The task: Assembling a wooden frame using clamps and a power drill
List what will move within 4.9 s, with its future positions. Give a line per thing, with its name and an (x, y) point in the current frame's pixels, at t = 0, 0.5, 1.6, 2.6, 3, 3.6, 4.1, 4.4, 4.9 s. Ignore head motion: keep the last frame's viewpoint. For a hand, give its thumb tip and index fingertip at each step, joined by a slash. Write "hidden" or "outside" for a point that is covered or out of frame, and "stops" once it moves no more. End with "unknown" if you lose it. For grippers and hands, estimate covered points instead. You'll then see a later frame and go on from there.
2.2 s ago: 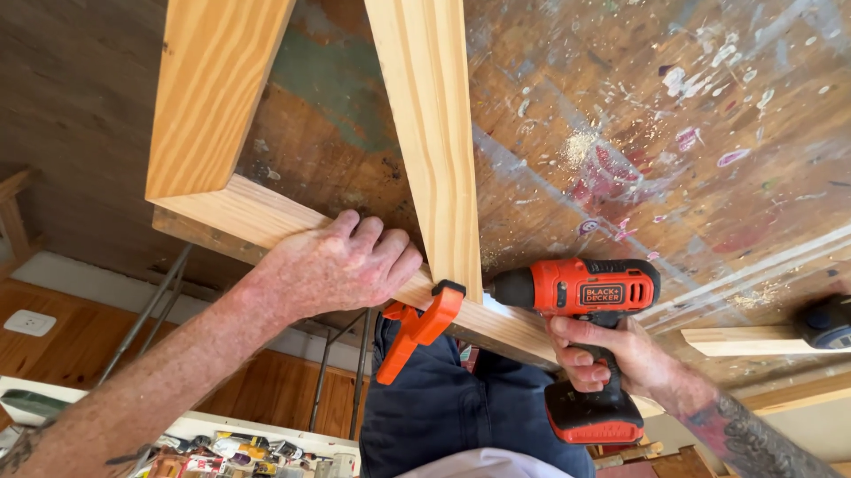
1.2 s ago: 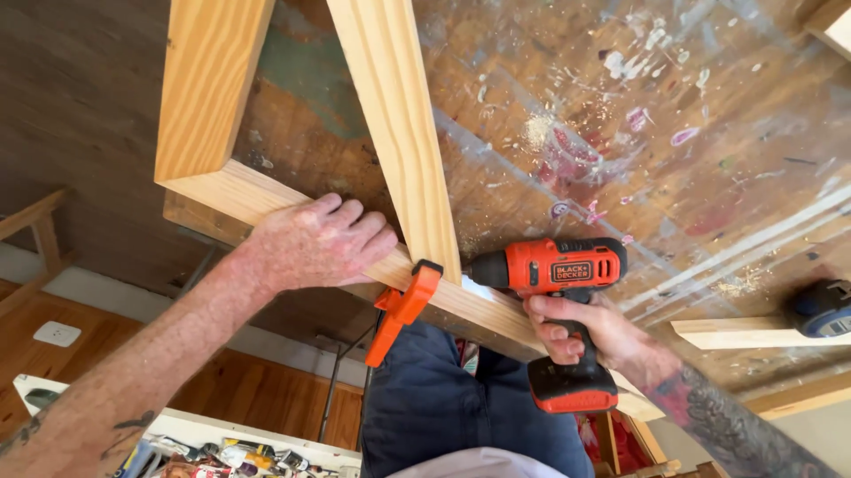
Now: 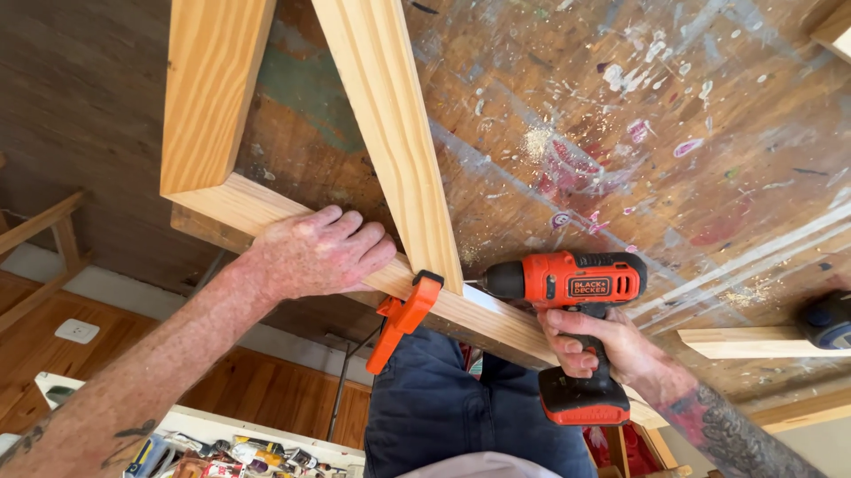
orange and black cordless drill: (580, 281) (601, 289) (587, 393) (609, 332) (606, 456) outside outside outside outside
thin twist drill bit: (471, 281) (483, 283) (619, 239) (669, 205) (690, 192) stops
left hand: (376, 280)/(374, 245) (380, 281)/(374, 245) (701, 339)/(649, 359) (689, 250)/(640, 212) unknown
right hand: (553, 314)/(554, 328) (572, 321)/(572, 335) (598, 380)/(615, 338) (643, 352)/(666, 333) (623, 473)/(641, 432) outside outside outside outside

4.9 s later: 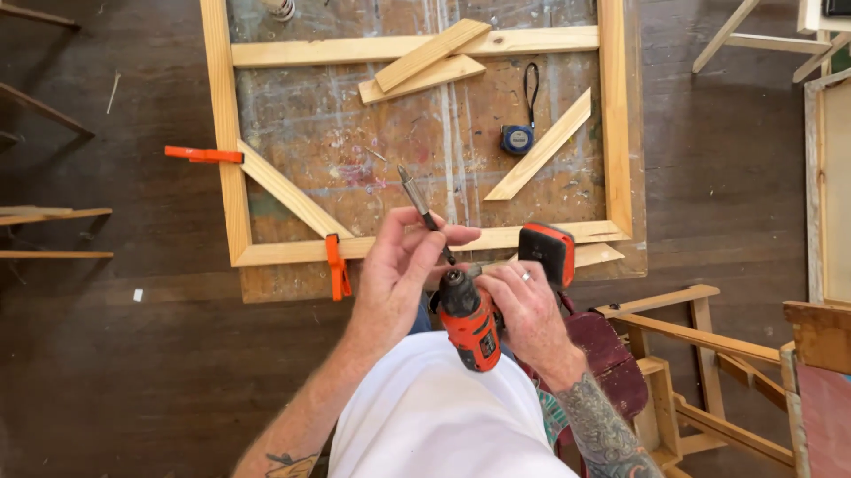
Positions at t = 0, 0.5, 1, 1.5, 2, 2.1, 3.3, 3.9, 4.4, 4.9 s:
orange and black cordless drill: (471, 329) (472, 348) (471, 361) (468, 364) (469, 365) (469, 364) (388, 269) (322, 150) stops
long screwdriver bit holder: (423, 208) (420, 239) (417, 260) (418, 260) (439, 269) (437, 267) (327, 172) (295, 90) (304, 103) (302, 100)
left hand: (434, 240)/(437, 221) (443, 276)/(440, 251) (443, 295)/(442, 270) (440, 300)/(444, 279) (453, 314)/(460, 288) (456, 322)/(466, 293) (364, 185)/(348, 205) (320, 116)/(324, 125) stops
right hand: (475, 297)/(476, 279) (477, 312)/(477, 294) (477, 322)/(477, 306) (471, 326)/(472, 307) (469, 328)/(474, 309) (468, 326)/(473, 307) (400, 262)/(393, 251) (331, 98)/(321, 88) outside outside

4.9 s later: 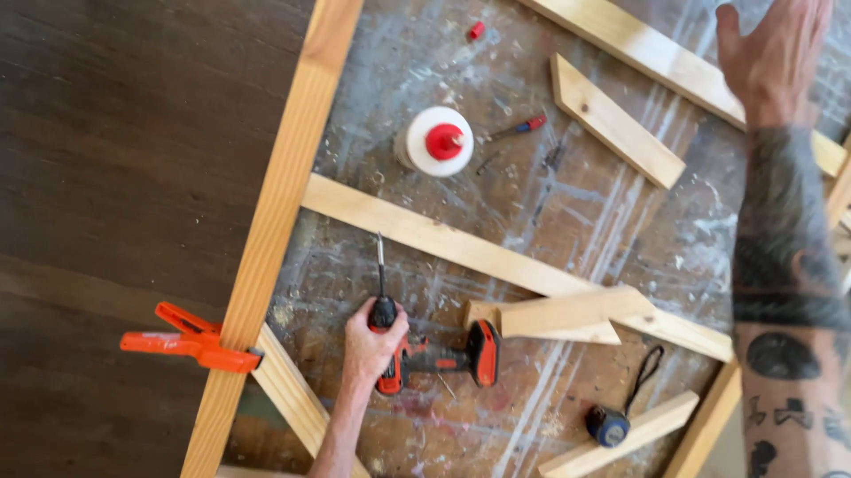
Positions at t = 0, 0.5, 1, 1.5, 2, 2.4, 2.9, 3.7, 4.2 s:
orange and black cordless drill: (391, 361) (391, 351) (390, 352) (390, 355) (392, 354) (391, 353) (394, 354) (412, 466) outside
long screwdriver bit holder: (380, 262) (374, 250) (371, 250) (372, 253) (374, 250) (373, 250) (376, 251) (370, 354) outside
cardboard box of screws: hidden (546, 187) (564, 201) stops
black screw: hidden hidden hidden hidden hidden hidden (623, 284) (525, 347) (480, 375)
left hand: (404, 313)/(401, 313) (402, 311)/(397, 303) (402, 311)/(397, 303) (397, 307)/(396, 303) (399, 307)/(397, 303) (399, 306)/(397, 303) (406, 307)/(399, 305) (429, 413)/(413, 411) outside
right hand: (729, 20)/outside (603, 247)/(613, 225) (629, 243)/(629, 230) (603, 198)/(601, 200) (618, 218)/(611, 205) (570, 208)/(569, 201) (634, 293)/(628, 289) outside/(538, 466) outside

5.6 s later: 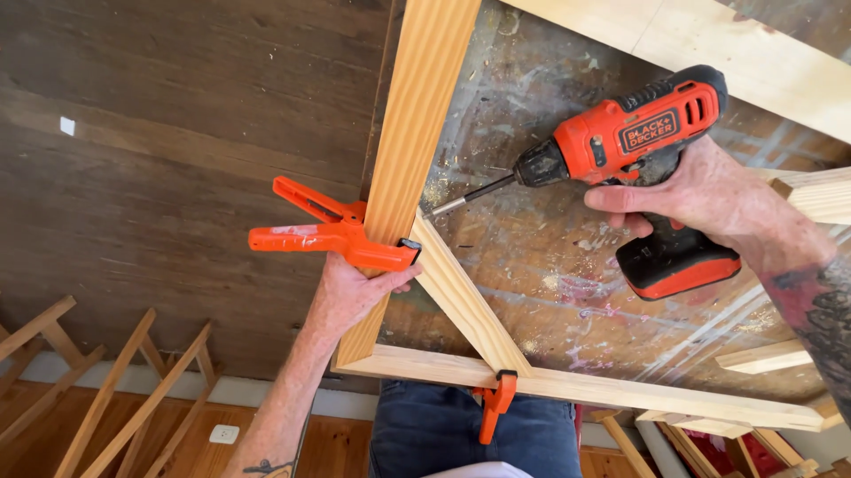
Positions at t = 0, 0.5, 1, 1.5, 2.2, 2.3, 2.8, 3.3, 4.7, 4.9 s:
orange and black cordless drill: (636, 130) (631, 114) (634, 112) (632, 109) (636, 109) (638, 106) (639, 139) (650, 123) (687, 345) (686, 343)
long screwdriver bit holder: (467, 198) (466, 195) (467, 196) (466, 195) (469, 196) (470, 196) (474, 200) (471, 197) (573, 355) (570, 353)
left hand: (417, 271)/(410, 253) (423, 274)/(410, 258) (424, 273)/(412, 265) (422, 271)/(411, 267) (425, 272)/(415, 264) (426, 273)/(414, 265) (425, 272)/(417, 261) (427, 269)/(415, 251) (481, 380)/(485, 349) (482, 377)/(483, 348)
right hand: (587, 200)/(594, 192) (591, 173)/(618, 171) (606, 165)/(625, 160) (605, 164)/(631, 159) (608, 163)/(630, 157) (609, 164)/(631, 159) (606, 196)/(622, 195) (614, 186)/(635, 164) (670, 377)/(653, 372) (670, 376)/(651, 366)

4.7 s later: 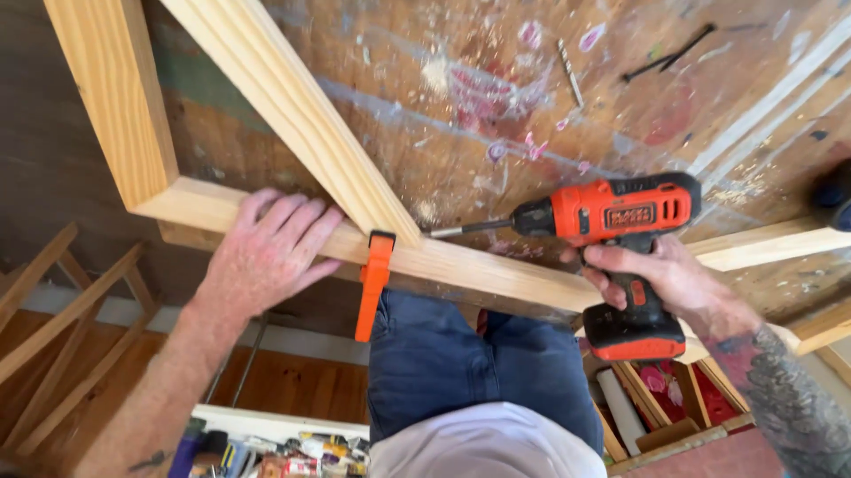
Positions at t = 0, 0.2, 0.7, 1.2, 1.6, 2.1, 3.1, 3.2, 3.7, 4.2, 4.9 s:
orange and black cordless drill: (620, 210) (620, 207) (618, 201) (619, 203) (617, 200) (609, 186) (602, 166) (596, 167) (600, 186) (603, 211) (612, 233)
long screwdriver bit holder: (465, 228) (463, 227) (463, 223) (463, 228) (462, 224) (459, 226) (453, 223) (446, 227) (445, 230) (462, 235) (449, 243)
left hand: (339, 259)/(333, 207) (343, 257)/(334, 208) (350, 256)/(322, 213) (345, 257)/(325, 209) (346, 253)/(317, 218) (335, 234)/(315, 225) (318, 217)/(315, 230) stops
right hand: (590, 254)/(571, 253) (590, 253)/(570, 246) (587, 249)/(569, 245) (587, 250)/(566, 251) (585, 246)/(567, 240) (573, 235)/(583, 246) (570, 225)/(589, 228) (568, 224)/(589, 226) (563, 235)/(598, 247) (568, 251)/(581, 261) (567, 262)/(594, 283)

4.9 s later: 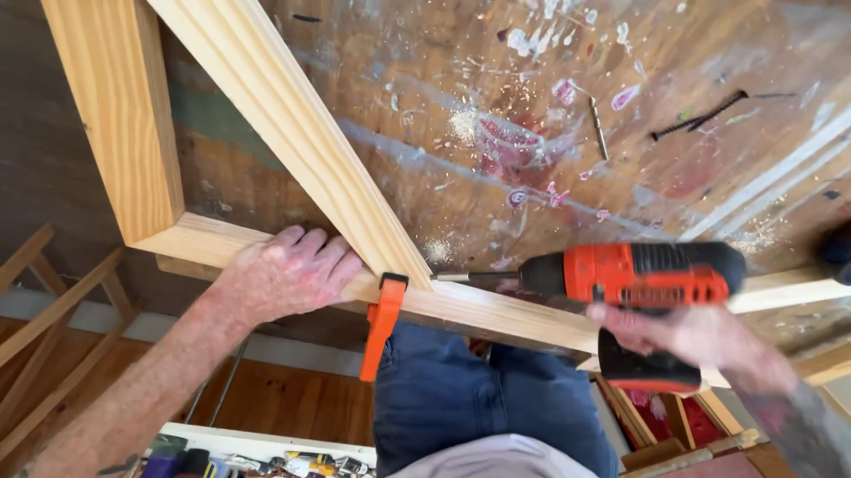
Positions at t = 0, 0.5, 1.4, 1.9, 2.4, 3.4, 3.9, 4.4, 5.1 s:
orange and black cordless drill: (641, 276) (636, 253) outside outside (802, 376) (735, 288) (697, 263) (680, 254) (660, 225)
long screwdriver bit holder: (472, 276) (473, 267) (725, 273) (706, 288) (616, 275) (552, 268) (520, 266) (508, 257) (503, 247)
black screw: (674, 129) (674, 129) (674, 129) (619, 204) (526, 235) (472, 251) (449, 259) (444, 257) (442, 256)
left hand: (335, 248)/(331, 261) (348, 250)/(337, 259) (646, 205)/(656, 203) (658, 245)/(665, 223) (546, 264)/(551, 248) (490, 275)/(493, 256) (497, 290)/(476, 264) (515, 352)/(493, 298) (363, 283)/(355, 242)
right hand: (595, 303)/(621, 325) (594, 294)/(621, 310) (799, 414)/(753, 384) (813, 437)/(744, 376) (739, 411)/(696, 349) (658, 324)/(679, 313) (633, 303)/(649, 295) (638, 306)/(636, 286) (636, 281)/(617, 272)

